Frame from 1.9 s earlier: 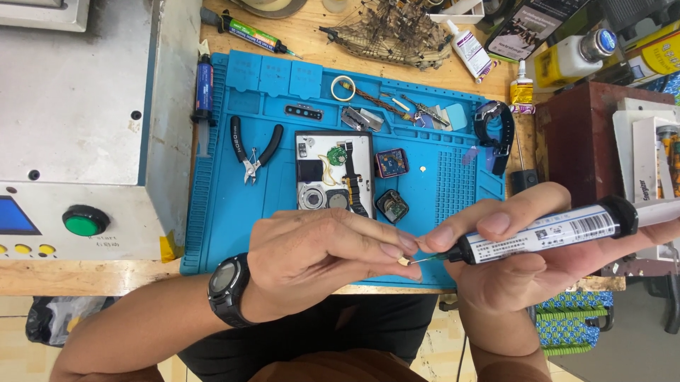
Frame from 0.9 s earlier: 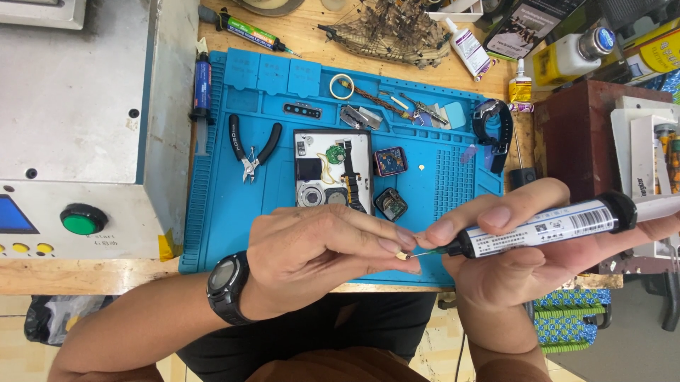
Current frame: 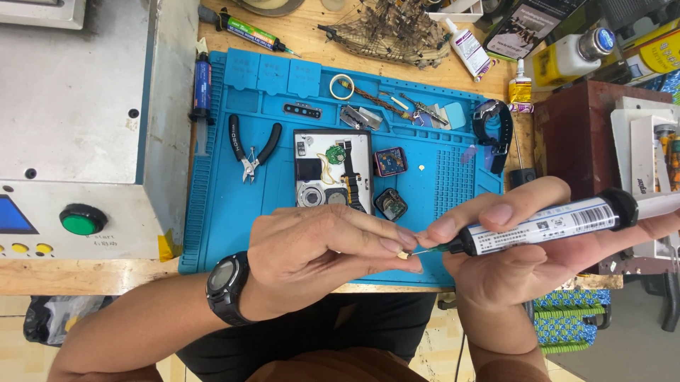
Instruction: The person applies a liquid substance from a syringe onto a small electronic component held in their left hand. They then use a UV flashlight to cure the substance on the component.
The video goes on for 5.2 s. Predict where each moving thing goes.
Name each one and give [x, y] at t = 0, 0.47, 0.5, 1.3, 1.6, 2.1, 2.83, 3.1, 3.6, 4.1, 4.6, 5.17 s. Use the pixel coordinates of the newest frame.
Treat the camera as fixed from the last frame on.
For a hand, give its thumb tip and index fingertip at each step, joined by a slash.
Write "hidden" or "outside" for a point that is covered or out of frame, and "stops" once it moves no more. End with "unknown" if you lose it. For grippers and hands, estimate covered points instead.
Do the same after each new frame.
blue and white labelled UV glue syringe: [555, 224] [555, 223] [555, 223] [557, 219] [557, 219] [556, 217] [549, 214] [548, 214] stops
right hand: [578, 240]/[662, 217] [598, 241]/[660, 209] [588, 239]/[656, 212] [529, 242]/[672, 210] [530, 241]/[672, 210] [530, 239]/[675, 204] [531, 239]/[670, 196] [525, 239]/[666, 196] stops

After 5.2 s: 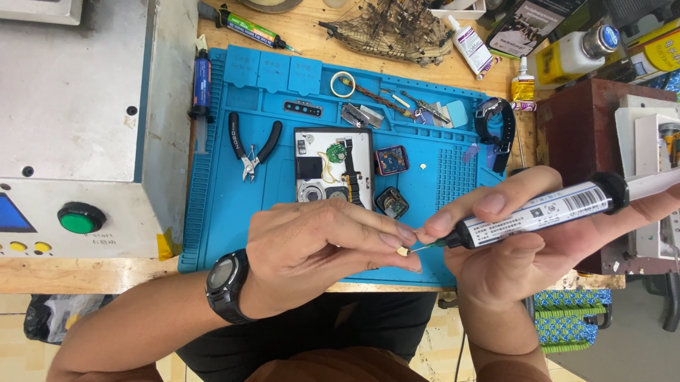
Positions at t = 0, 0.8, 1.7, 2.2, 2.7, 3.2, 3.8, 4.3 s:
blue and white labelled UV glue syringe: [547, 211] [548, 208] [544, 206] [545, 204] [563, 181] [530, 165] [570, 157] [577, 187]
tiny gold electronic component: [402, 250] [402, 248] [401, 245] [402, 244] [404, 241] [416, 247] [421, 252] [408, 242]
left hand: [399, 271]/[397, 249] [402, 268]/[395, 245] [405, 269]/[396, 242] [408, 270]/[398, 242] [405, 262]/[401, 240] [410, 265]/[415, 241] [412, 260]/[419, 249] [411, 254]/[404, 241]
right hand: [525, 238]/[668, 193] [527, 229]/[668, 194] [524, 228]/[665, 192] [531, 224]/[668, 188] [557, 205]/[666, 152] [528, 152]/[588, 62] [627, 143]/[560, 123] [529, 220]/[499, 197]

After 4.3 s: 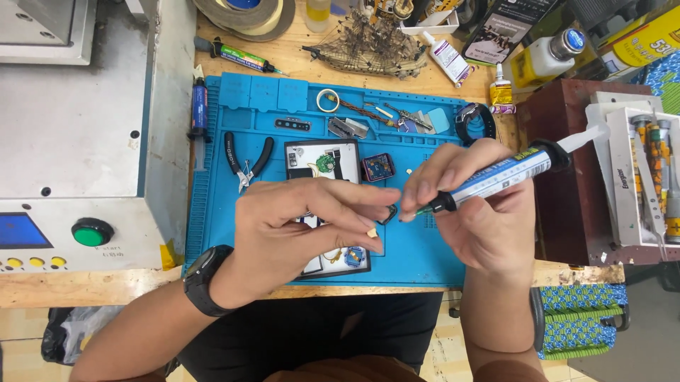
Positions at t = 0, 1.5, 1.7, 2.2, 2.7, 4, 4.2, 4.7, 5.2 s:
blue and white labelled UV glue syringe: [508, 173] [573, 194] [532, 203] [492, 197] [490, 196] [490, 189] stops
tiny gold electronic component: [372, 232] [384, 251] [379, 252] [377, 256] [379, 254] [380, 250] stops
left hand: [376, 243]/[367, 231] [381, 263]/[377, 245] [365, 245]/[371, 251] [371, 261]/[372, 254] [372, 261]/[376, 253] [375, 255]/[377, 249] stops
right hand: [469, 204]/[449, 188] [506, 211]/[523, 176] [481, 246]/[473, 215] [455, 244]/[441, 219] [450, 245]/[436, 219] [448, 238]/[436, 211] [448, 237]/[437, 210] [449, 238]/[436, 209] [453, 233]/[441, 207]

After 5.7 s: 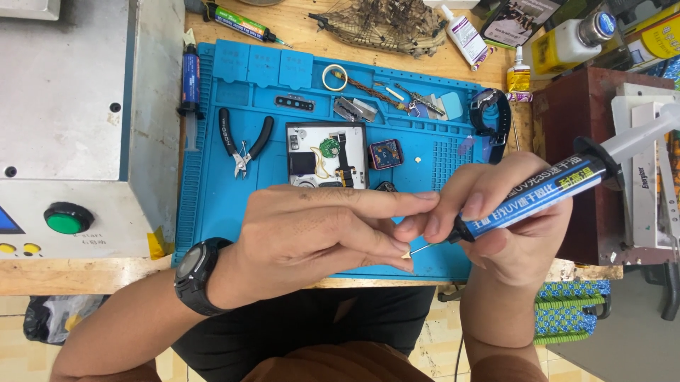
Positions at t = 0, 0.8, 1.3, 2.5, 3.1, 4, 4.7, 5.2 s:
blue and white labelled UV glue syringe: [541, 192] [539, 192] [537, 191] [540, 189] [535, 185] [534, 190] [538, 190] [572, 179]
right hand: [494, 246]/[476, 212] [492, 243]/[473, 213] [492, 244]/[472, 214] [498, 240]/[471, 209] [502, 237]/[475, 203] [490, 243]/[473, 210] [494, 247]/[474, 213] [541, 229]/[511, 197]

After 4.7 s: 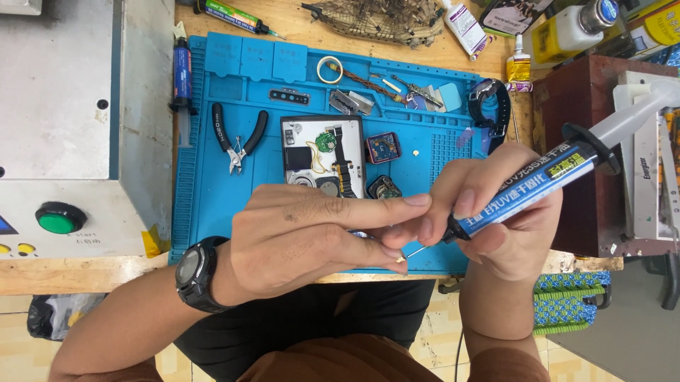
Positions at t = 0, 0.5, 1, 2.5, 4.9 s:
blue and white labelled UV glue syringe: [533, 185] [563, 172] [581, 175] [461, 150] [461, 150]
tiny gold electronic component: [401, 259] [401, 253] [383, 182] [376, 171] [351, 138]
left hand: [388, 254]/[400, 250] [395, 260]/[400, 245] [392, 184]/[383, 183] [378, 178]/[372, 172] [356, 140]/[345, 131]
right hand: [488, 243]/[469, 208] [537, 225]/[506, 192] [565, 220]/[566, 184] [589, 112]/[596, 107] unknown

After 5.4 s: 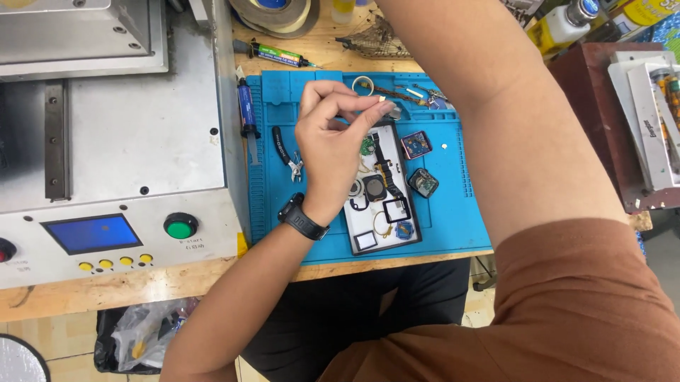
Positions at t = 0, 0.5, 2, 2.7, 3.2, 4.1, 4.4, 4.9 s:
tiny gold electronic component: [381, 99] [419, 132] [475, 203] [479, 207] [476, 211] [480, 207] [485, 205] [477, 191]
yellow-taped UV flashlight: hidden hidden [537, 191] [543, 196] [541, 197] [540, 194] [553, 192] [583, 178]
left hand: [390, 104]/[376, 98] [426, 135]/[414, 129] [473, 202]/[465, 205] [477, 204]/[466, 206] [472, 209]/[465, 211] [474, 207]/[469, 209] [482, 205]/[473, 206] [477, 186]/[467, 194]

